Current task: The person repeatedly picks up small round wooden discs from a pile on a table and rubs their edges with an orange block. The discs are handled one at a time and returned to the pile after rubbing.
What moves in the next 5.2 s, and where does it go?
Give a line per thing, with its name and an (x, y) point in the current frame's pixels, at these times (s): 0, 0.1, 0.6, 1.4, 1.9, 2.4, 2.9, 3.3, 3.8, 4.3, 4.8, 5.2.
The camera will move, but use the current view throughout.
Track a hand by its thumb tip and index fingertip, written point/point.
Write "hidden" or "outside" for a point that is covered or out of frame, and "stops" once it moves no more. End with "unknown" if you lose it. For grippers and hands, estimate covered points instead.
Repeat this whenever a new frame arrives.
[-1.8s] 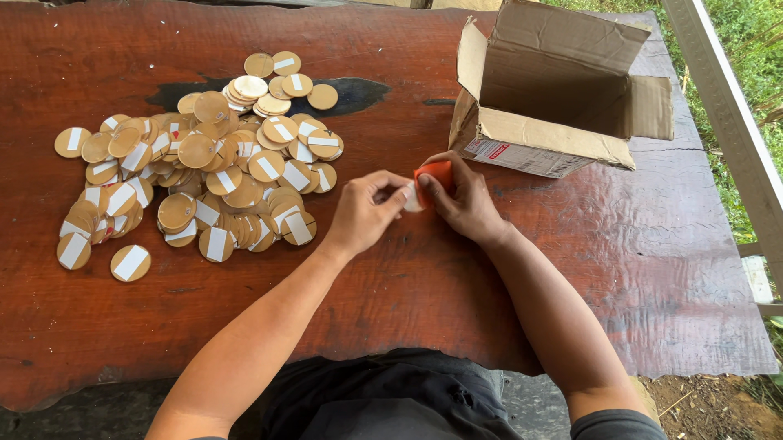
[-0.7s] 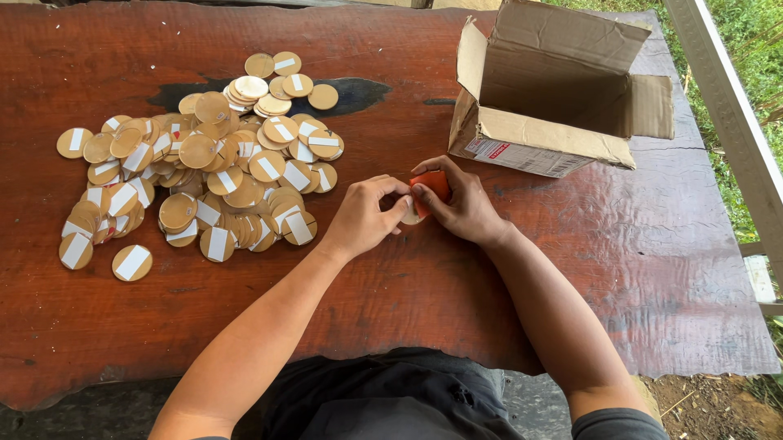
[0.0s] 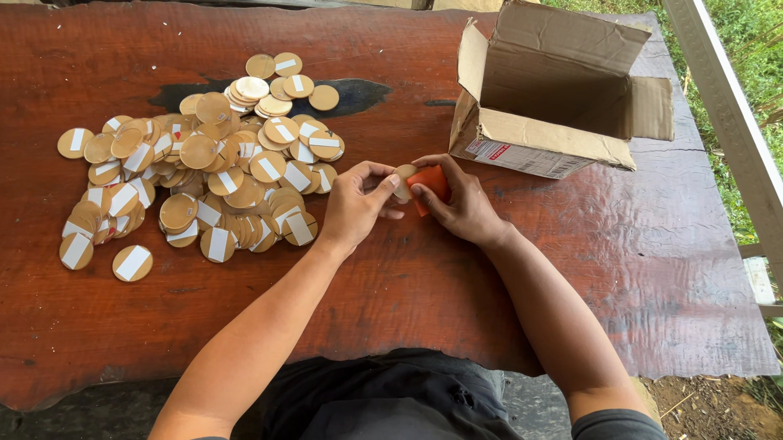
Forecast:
round wooden disc: (405, 181) (408, 192) (417, 199) (409, 177) (411, 176) (409, 181) (409, 188) (410, 177) (409, 179) (409, 179) (412, 184) (415, 198)
left hand: (397, 177)/(399, 174) (401, 182)/(402, 178) (415, 199)/(410, 190) (402, 182)/(397, 177) (404, 182)/(397, 178) (406, 194)/(404, 184) (410, 202)/(410, 186) (411, 191)/(403, 179) (411, 194)/(403, 180) (411, 192)/(403, 179) (411, 192)/(411, 178) (410, 199)/(418, 188)
right hand: (414, 188)/(416, 163) (417, 184)/(416, 158) (425, 175)/(424, 147) (415, 186)/(417, 152) (413, 192)/(417, 169) (421, 183)/(418, 163) (427, 177)/(425, 169) (416, 193)/(421, 173) (427, 176)/(426, 168) stops

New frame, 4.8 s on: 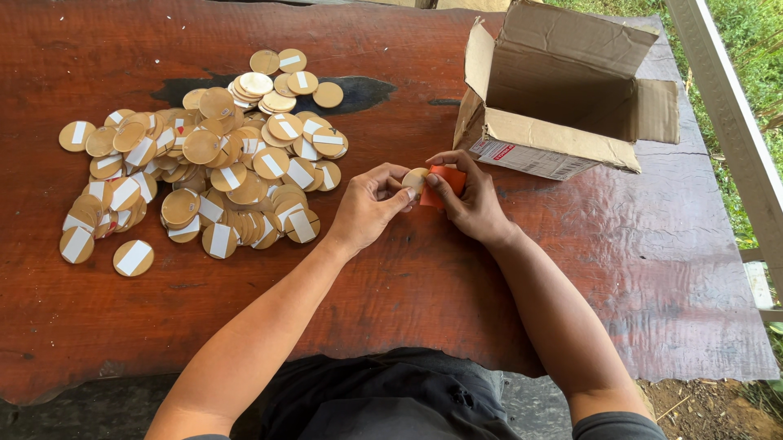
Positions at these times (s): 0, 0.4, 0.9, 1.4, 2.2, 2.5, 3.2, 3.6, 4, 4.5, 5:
orange sanding block: (445, 182) (444, 182) (456, 174) (443, 188) (442, 194) (437, 205) (455, 189) (446, 195) stops
round wooden disc: (416, 182) (419, 197) (417, 196) (417, 187) (395, 182) hidden hidden hidden hidden hidden hidden
round wooden disc: (285, 127) (285, 127) (285, 127) (285, 127) (285, 127) (285, 127) (285, 127) (287, 128) (274, 129) (382, 154) (414, 175)
left hand: (415, 191)/(415, 177) (414, 198)/(422, 187) (410, 204)/(416, 199) (414, 183)/(412, 192) (398, 153)/(400, 171) (522, 83)/(512, 83) (295, 78)/(294, 76) (286, 145)/(289, 126) (278, 154)/(281, 100) (394, 186)/(394, 143) (409, 178)/(409, 171)
right hand: (430, 176)/(429, 162) (430, 178)/(430, 165) (444, 163)/(442, 158) (420, 195)/(425, 175) (433, 173)/(424, 181) (435, 176)/(456, 194) (430, 179)/(437, 198) (428, 183)/(422, 189) (428, 181)/(420, 187) stops

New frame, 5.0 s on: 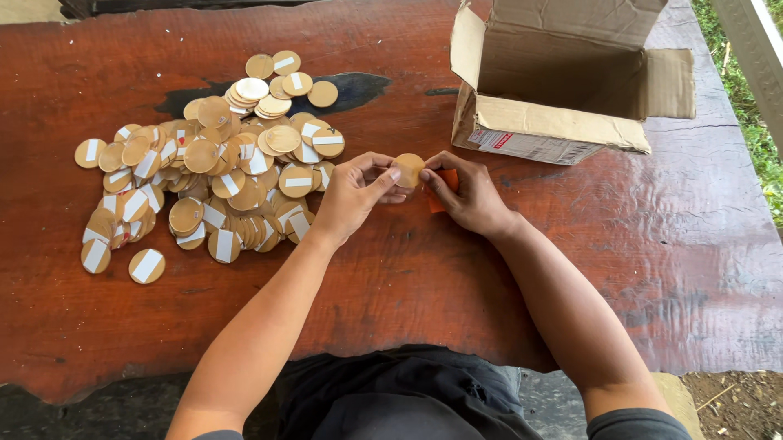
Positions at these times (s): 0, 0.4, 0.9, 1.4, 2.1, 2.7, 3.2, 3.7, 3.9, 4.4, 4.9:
left hand: (401, 173)/(402, 166) (401, 183)/(405, 180) (396, 172)/(391, 174) (400, 173)/(398, 175) (407, 189)/(405, 188) (411, 197)/(403, 199) (408, 195)/(402, 197) (406, 183)/(408, 190) (407, 187)/(407, 193) (413, 194)/(409, 201) (408, 189)/(410, 193)
right hand: (424, 173)/(419, 176) (425, 172)/(420, 175) (430, 177)/(426, 160) (426, 178)/(422, 171) (419, 186)/(417, 176) (421, 179)/(417, 177) (422, 177)/(418, 172) (422, 180)/(418, 177) (413, 190)/(414, 175) (421, 176)/(417, 168) (413, 187)/(405, 178)

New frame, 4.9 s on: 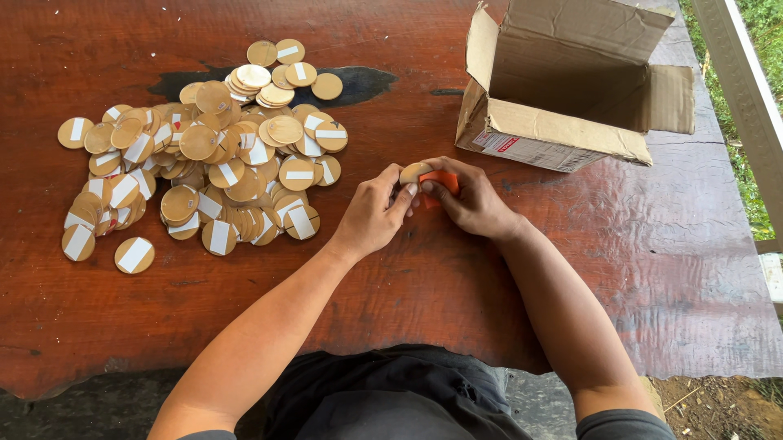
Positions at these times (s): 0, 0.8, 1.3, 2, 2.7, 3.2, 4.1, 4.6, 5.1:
round wooden disc: (415, 175) (412, 168) (417, 179) (414, 174) (414, 178) (408, 177) (417, 199) (415, 195) (409, 179)
left hand: (413, 187)/(415, 192) (405, 178)/(411, 186) (412, 186)/(412, 194) (400, 174)/(406, 189) (401, 177)/(405, 192) (399, 166)/(402, 181) (407, 191)/(412, 196) (409, 189)/(416, 192) (394, 174)/(405, 178)
right hand: (420, 185)/(412, 176) (420, 182)/(427, 177) (428, 180)/(420, 173) (422, 188)/(419, 173) (426, 184)/(420, 182) (427, 185)/(421, 191) (421, 188)/(420, 190) (424, 179)/(424, 189) (421, 184)/(418, 176)

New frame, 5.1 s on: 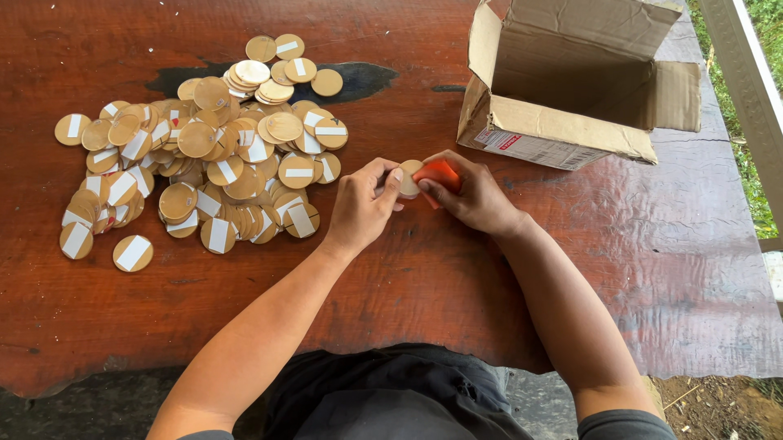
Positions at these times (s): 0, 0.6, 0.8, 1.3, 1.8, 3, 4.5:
left hand: (395, 172)/(405, 176) (401, 177)/(408, 177) (404, 179)/(409, 177) (407, 181)/(411, 178) (408, 181)/(408, 179) (414, 183)/(414, 185) (418, 189)/(418, 199)
right hand: (422, 182)/(419, 174) (421, 185)/(418, 163) (425, 176)/(419, 168) (426, 178)/(419, 165) (431, 164)/(421, 156) (427, 179)/(420, 165) (431, 166)/(432, 168)

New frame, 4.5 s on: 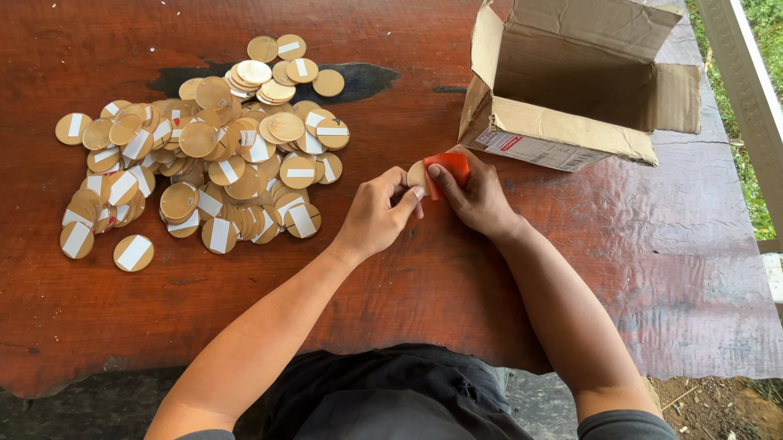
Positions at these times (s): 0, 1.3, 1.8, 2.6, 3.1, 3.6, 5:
left hand: (421, 189)/(421, 199) (401, 171)/(410, 183) (405, 172)/(410, 177) (411, 185)/(412, 190) (414, 182)/(416, 182) (411, 178)/(412, 177) (419, 187)/(418, 183)
right hand: (434, 166)/(434, 168) (428, 180)/(425, 183) (425, 184)/(430, 197) (430, 173)/(429, 183) (433, 174)/(426, 165) (425, 183)/(420, 149) (431, 176)/(426, 162)

